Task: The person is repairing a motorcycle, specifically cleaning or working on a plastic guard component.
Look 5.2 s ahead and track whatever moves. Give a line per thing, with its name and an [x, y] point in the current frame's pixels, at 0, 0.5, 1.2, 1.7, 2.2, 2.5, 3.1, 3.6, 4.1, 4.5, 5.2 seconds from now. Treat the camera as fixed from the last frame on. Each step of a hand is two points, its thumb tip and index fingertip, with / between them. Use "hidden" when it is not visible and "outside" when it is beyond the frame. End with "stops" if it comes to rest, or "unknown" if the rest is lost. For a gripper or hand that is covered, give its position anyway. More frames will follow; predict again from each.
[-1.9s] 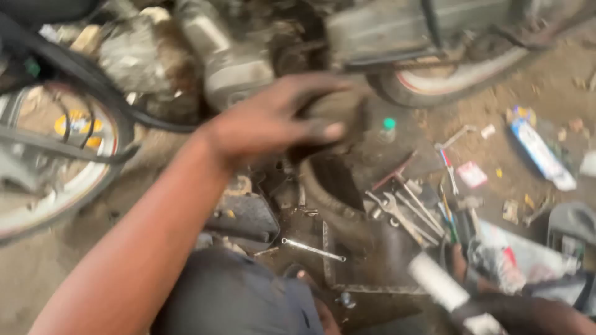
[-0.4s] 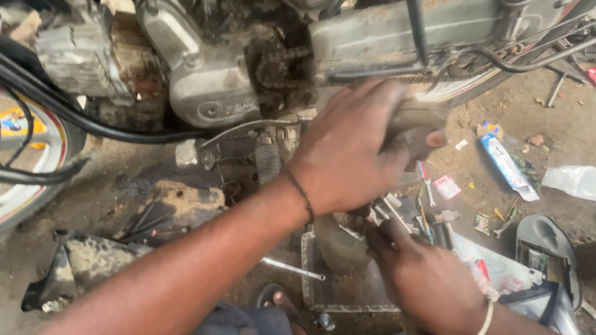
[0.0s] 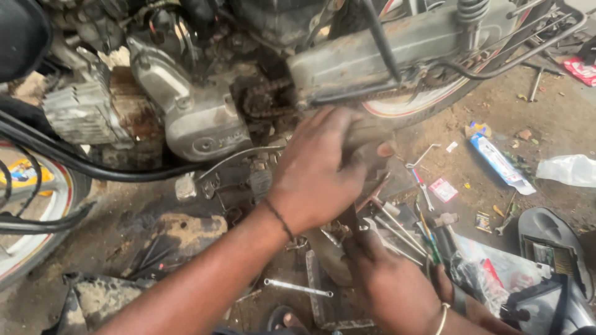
grimy grey chain guard: [354, 200] [367, 194] [376, 211] [384, 204] [397, 212] [391, 210] [380, 223] [366, 203] [369, 204] [369, 207] [351, 204]
paintbrush with orange handle: [352, 237] hidden hidden hidden hidden hidden [439, 260] [375, 242] [356, 229] [369, 240] [335, 234]
left hand: [384, 149]/[361, 121] [397, 152]/[373, 122] [406, 144]/[386, 129] [405, 147]/[388, 130] [405, 153]/[390, 129] [400, 151]/[383, 123] [376, 134]/[365, 110] [369, 151]/[358, 128] [381, 159]/[365, 133] [381, 153]/[365, 132] [370, 149]/[352, 120]
right hand: [357, 281]/[347, 244] [333, 264]/[334, 228] [336, 251]/[348, 216] [344, 243]/[355, 213] [363, 236]/[365, 208] [378, 228]/[362, 220] [463, 239]/[446, 218] [374, 266]/[374, 228] [364, 263]/[346, 219] [367, 257]/[349, 220] [343, 262]/[335, 223]

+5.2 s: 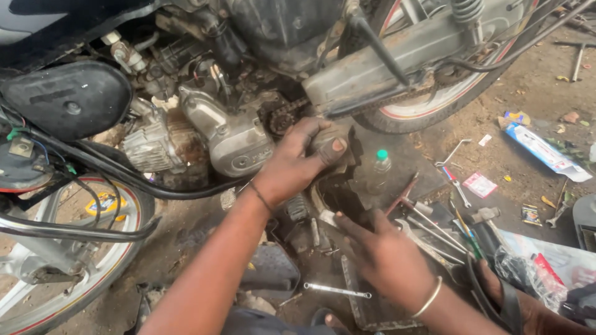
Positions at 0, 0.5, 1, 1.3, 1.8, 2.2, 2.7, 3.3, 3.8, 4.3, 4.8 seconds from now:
grimy grey chain guard: [340, 195] [343, 190] [344, 188] [347, 189] [365, 192] [369, 184] [354, 192] [372, 192] [368, 176] [377, 185] [379, 181]
paintbrush with orange handle: [337, 225] [334, 220] [334, 220] [331, 210] [340, 208] [367, 214] [379, 233] [342, 202] [357, 177] [356, 197] [366, 191]
left hand: [343, 148]/[334, 128] [345, 143]/[335, 129] [344, 140]/[336, 132] [346, 142]/[337, 133] [348, 136]/[343, 131] [363, 137]/[353, 124] [322, 135]/[326, 126] [345, 136]/[342, 132] [352, 134]/[351, 133] [354, 133]/[354, 131] [359, 132]/[356, 127]
right hand: [346, 249]/[336, 216] [346, 244]/[335, 211] [342, 245]/[335, 211] [337, 232]/[331, 201] [332, 217]/[336, 191] [382, 204]/[369, 190] [388, 251]/[381, 212] [342, 224]/[338, 192] [370, 202]/[359, 173] [363, 211]/[360, 184] [378, 208]/[373, 180]

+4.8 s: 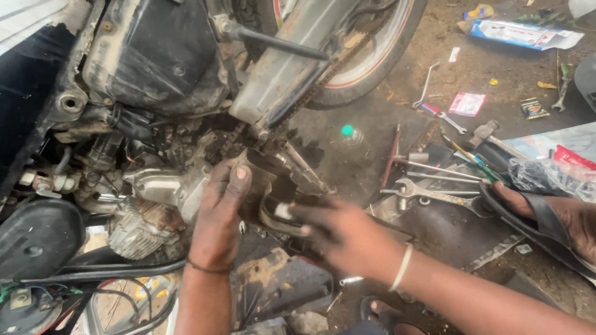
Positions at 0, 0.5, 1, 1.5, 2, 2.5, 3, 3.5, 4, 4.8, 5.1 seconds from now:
grimy grey chain guard: [298, 200] [293, 219] [300, 244] [283, 236] [276, 234] [270, 240] [268, 239] [262, 249] [257, 281] [245, 280] [242, 281]
paintbrush with orange handle: [293, 215] [358, 220] [400, 275] [375, 266] [396, 270] [371, 265] [346, 257] [441, 275] [405, 230] [342, 296] [334, 263]
left hand: [240, 171]/[250, 158] [246, 212]/[250, 178] [259, 289]/[270, 232] [284, 277]/[280, 221] [296, 254]/[278, 207] [295, 242]/[270, 226] [279, 213]/[261, 199] [277, 231]/[267, 203] [255, 277]/[249, 212] [235, 294]/[239, 226] [233, 304]/[246, 228]
right hand: [313, 226]/[297, 199] [378, 229]/[368, 215] [420, 298]/[390, 275] [408, 289]/[372, 266] [449, 313]/[404, 267] [401, 291]/[371, 266] [363, 271]/[349, 251] [436, 264]/[424, 252] [400, 261]/[387, 256] [352, 309]/[333, 315] [333, 271]/[316, 276]

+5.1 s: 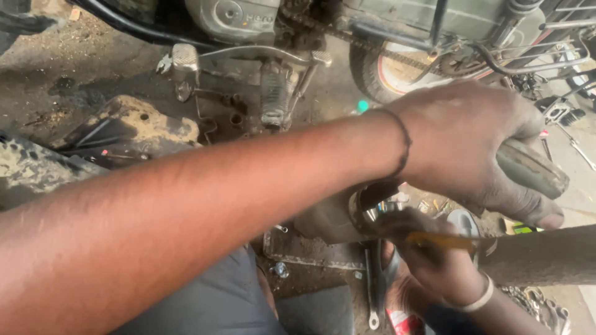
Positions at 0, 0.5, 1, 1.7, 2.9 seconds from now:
grimy grey chain guard: [410, 186] [438, 190] [472, 192] [481, 202] [511, 225]
paintbrush with orange handle: [424, 238] [429, 240] [493, 268] [505, 240] [397, 299]
left hand: [551, 236]/[517, 171] [561, 226]/[501, 167] [554, 185]/[515, 145] [501, 158]/[518, 139] [537, 191]/[502, 174]
right hand: [402, 239]/[384, 228] [420, 256]/[410, 242] [470, 297]/[462, 284] [484, 256]/[468, 262] [384, 297]/[393, 265]

